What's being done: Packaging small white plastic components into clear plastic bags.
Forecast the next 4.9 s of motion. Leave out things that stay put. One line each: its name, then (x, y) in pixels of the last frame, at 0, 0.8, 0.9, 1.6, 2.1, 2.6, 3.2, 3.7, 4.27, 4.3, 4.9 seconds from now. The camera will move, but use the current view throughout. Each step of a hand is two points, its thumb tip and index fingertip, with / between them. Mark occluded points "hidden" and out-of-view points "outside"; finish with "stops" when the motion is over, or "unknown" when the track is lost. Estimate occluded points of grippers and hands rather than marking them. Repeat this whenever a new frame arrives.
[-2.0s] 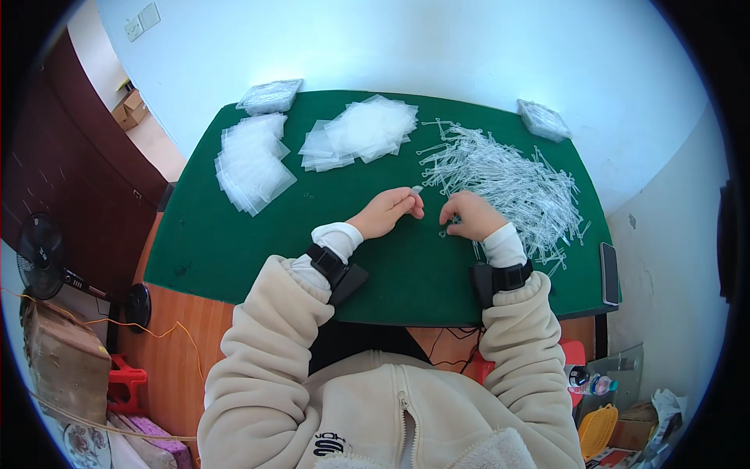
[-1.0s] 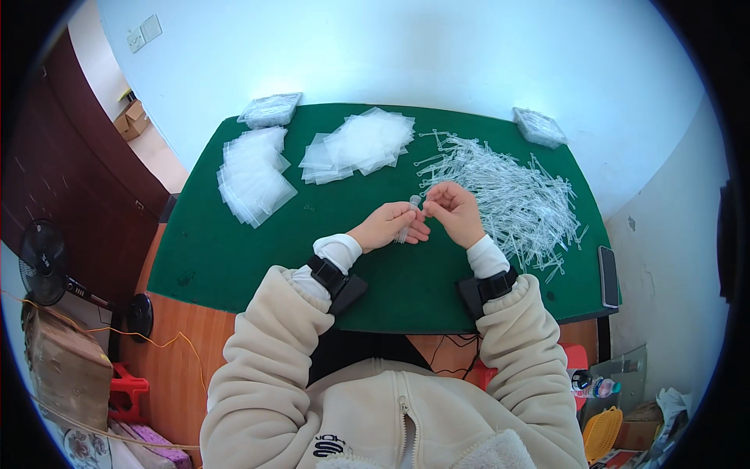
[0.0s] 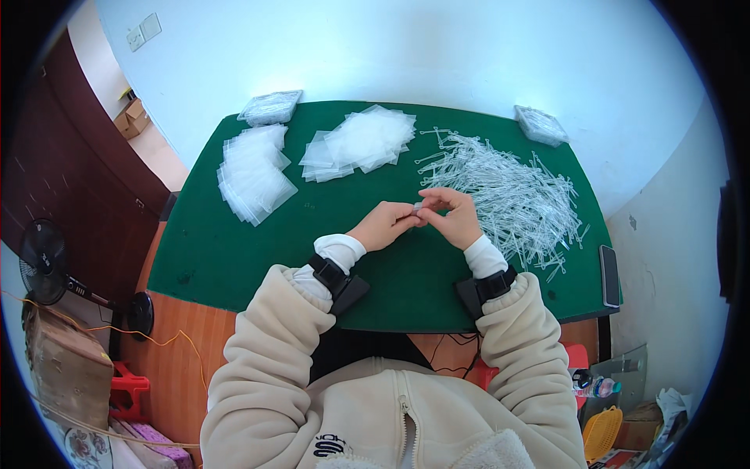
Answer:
bundle of white plastic components: (417, 210) (418, 210) (418, 210) (417, 211) (417, 211) (420, 212) (405, 203) (396, 197) (408, 213) (408, 213) (415, 218)
small white plastic component: hidden hidden hidden hidden hidden (448, 215) (450, 219) (431, 206) (428, 206) (428, 206) hidden
left hand: (417, 221)/(420, 222) (418, 224)/(419, 223) (417, 224)/(420, 223) (417, 222)/(421, 222) (418, 223)/(421, 222) (420, 221)/(421, 223) (410, 205)/(414, 208) (403, 199)/(407, 203) (414, 210)/(418, 219) (414, 211)/(419, 220) (419, 223)/(425, 226)
right hand: (422, 212)/(421, 199) (419, 216)/(419, 198) (419, 216)/(419, 199) (420, 214)/(420, 199) (419, 213)/(422, 198) (454, 209)/(453, 204) (454, 218)/(454, 218) (440, 204)/(437, 202) (434, 206)/(436, 194) (434, 205)/(436, 192) (427, 208)/(424, 192)

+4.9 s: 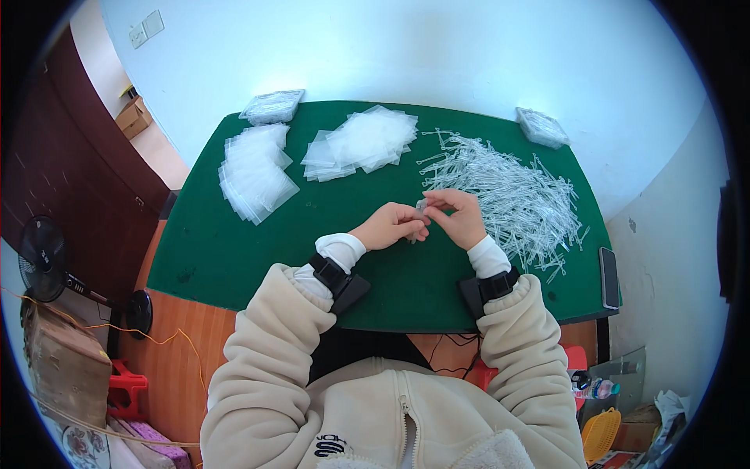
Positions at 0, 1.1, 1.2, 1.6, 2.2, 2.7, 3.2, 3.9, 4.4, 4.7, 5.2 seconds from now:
small white plastic component: hidden (456, 229) (456, 229) (453, 227) (433, 222) hidden hidden hidden hidden hidden hidden
right hand: (429, 209)/(427, 193) (449, 212)/(446, 202) (454, 219)/(453, 211) (451, 227)/(453, 223) (435, 207)/(432, 200) (431, 209)/(429, 202) (430, 207)/(429, 202) (423, 215)/(425, 211) stops

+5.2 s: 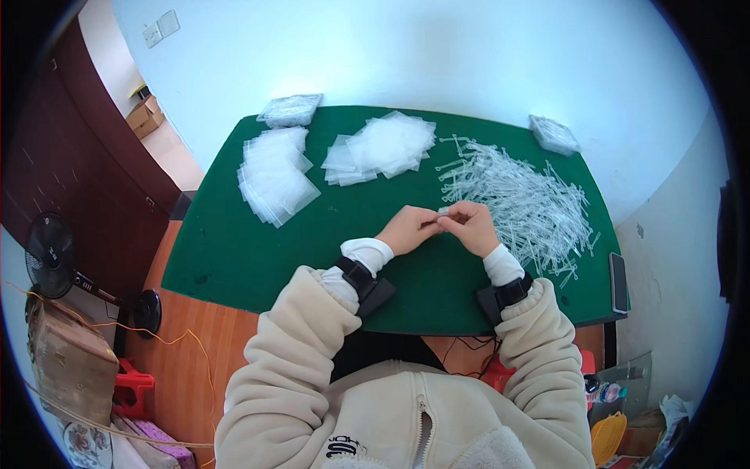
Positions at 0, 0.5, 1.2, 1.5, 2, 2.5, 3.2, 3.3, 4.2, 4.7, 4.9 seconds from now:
bundle of white plastic components: (443, 212) (358, 168) (360, 171) (366, 173) (372, 177) (388, 183) (400, 185) (413, 204) (419, 232) (413, 205) (410, 214)
clear zip bag: hidden (404, 143) (451, 197) (413, 213) (420, 226) (418, 217) (428, 226) (415, 251) (412, 248) (419, 217) (412, 215)
left hand: (442, 228)/(439, 225) (361, 160)/(368, 162) (353, 159)/(359, 159) (359, 160)/(366, 162) (368, 163)/(375, 166) (387, 171)/(394, 174) (411, 190)/(417, 194) (417, 202)/(423, 208) (420, 227)/(416, 223) (418, 205)/(415, 201) (409, 194)/(406, 191)
right hand: (441, 220)/(443, 218) (411, 164)/(407, 157) (458, 169)/(459, 175) (440, 210)/(444, 212) (422, 235)/(420, 205) (417, 237)/(411, 193) (421, 212)/(433, 185) (425, 204)/(434, 190) (423, 210)/(425, 209) (447, 187)/(433, 191) (436, 194)/(428, 200)

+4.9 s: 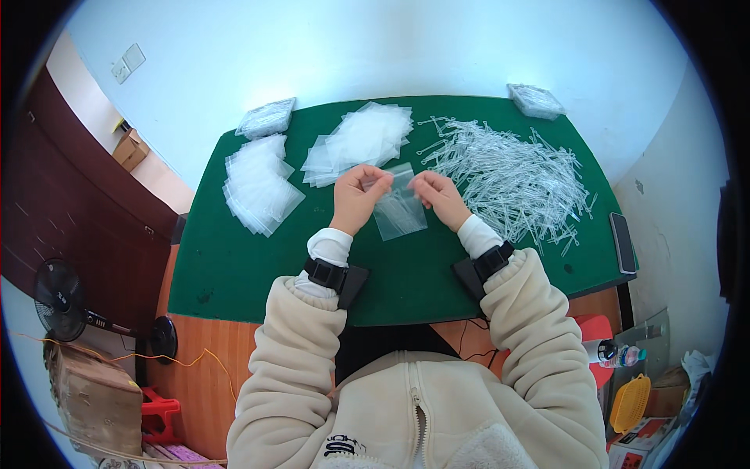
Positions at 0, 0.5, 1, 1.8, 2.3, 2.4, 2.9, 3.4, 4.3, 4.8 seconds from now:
bundle of white plastic components: (395, 203) (396, 187) (393, 186) (397, 206) (407, 226) (406, 226) (390, 196) (402, 230) (412, 227) (415, 226)
clear zip bag: (397, 204) (397, 188) (394, 186) (398, 201) (408, 220) (407, 220) (390, 194) (407, 225) (414, 224) (417, 221)
left hand: (391, 183)/(387, 181) (375, 175)/(370, 166) (369, 173)/(361, 165) (375, 173)/(376, 167) (398, 203)/(394, 205) (399, 204)/(395, 208) (371, 173)/(374, 179) (402, 201)/(400, 207) (397, 203)/(394, 202) (394, 200)/(391, 198)
right hand: (419, 179)/(412, 186) (424, 174)/(424, 187) (438, 166)/(438, 171) (409, 202)/(407, 183) (408, 196)/(409, 194) (408, 197)/(409, 197) (414, 187)/(418, 194) (410, 192)/(411, 196) (415, 196)/(417, 195) (423, 192)/(425, 191)

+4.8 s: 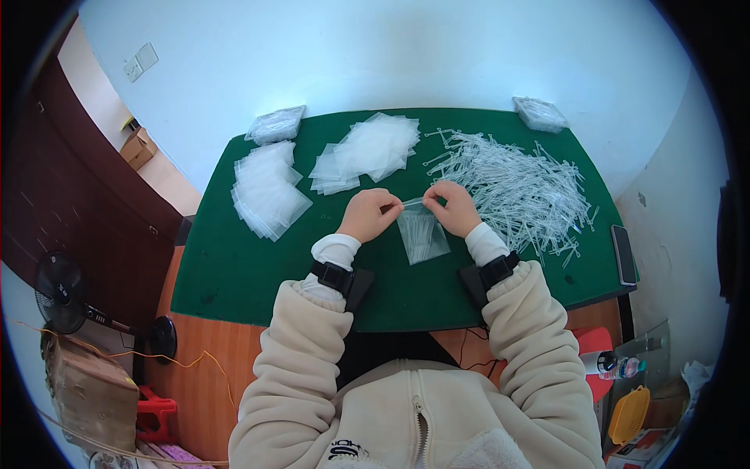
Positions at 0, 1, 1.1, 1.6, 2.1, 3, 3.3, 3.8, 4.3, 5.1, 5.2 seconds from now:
bundle of white plastic components: (420, 236) (420, 238) (403, 237) (414, 243) (416, 236) (418, 237) (423, 245) (419, 244) (411, 233) (409, 241) (409, 241)
clear zip bag: (422, 231) (420, 234) (404, 231) (413, 238) (416, 230) (418, 233) (424, 241) (419, 240) (411, 228) (410, 235) (410, 235)
left hand: (400, 209)/(396, 208) (410, 210)/(416, 200) (407, 208)/(412, 202) (407, 213)/(405, 214) (402, 207)/(400, 207) (400, 210)/(395, 209) (409, 216)/(402, 214) (407, 214)/(401, 211) (394, 204)/(388, 204) stops
right hand: (428, 202)/(430, 201) (420, 199)/(418, 202) (418, 200)/(417, 204) (416, 204)/(415, 209) (420, 201)/(421, 204) (422, 209)/(423, 206) (417, 216)/(418, 212) (416, 215)/(418, 211) (428, 203)/(431, 202) stops

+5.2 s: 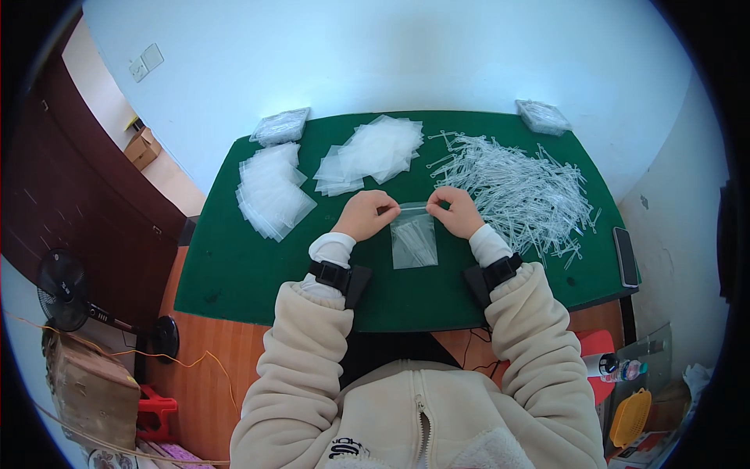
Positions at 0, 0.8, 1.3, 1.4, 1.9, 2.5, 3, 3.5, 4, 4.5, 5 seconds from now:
bundle of white plastic components: (412, 242) (420, 238) (426, 240) (430, 244) (412, 248) (420, 253) (420, 242) (426, 239) (415, 244) (367, 216) (284, 211)
clear zip bag: (414, 236) (420, 234) (424, 235) (429, 241) (414, 241) (421, 249) (420, 237) (425, 233) (416, 238) (368, 213) (287, 211)
left hand: (396, 213)/(392, 211) (400, 213)/(396, 211) (398, 206)/(404, 204) (415, 216)/(422, 212) (414, 219)/(416, 217) (415, 216)/(411, 225) (399, 215)/(394, 221) (409, 219)/(402, 226) (406, 217)/(401, 220) (346, 199)/(346, 203) (268, 216)/(254, 206)
right hand: (429, 209)/(433, 207) (428, 210)/(430, 208) (429, 196)/(425, 202) (425, 203)/(422, 210) (425, 200)/(426, 207) (417, 212)/(420, 216) (424, 202)/(428, 208) (426, 200)/(431, 203) (415, 217)/(418, 218) stops

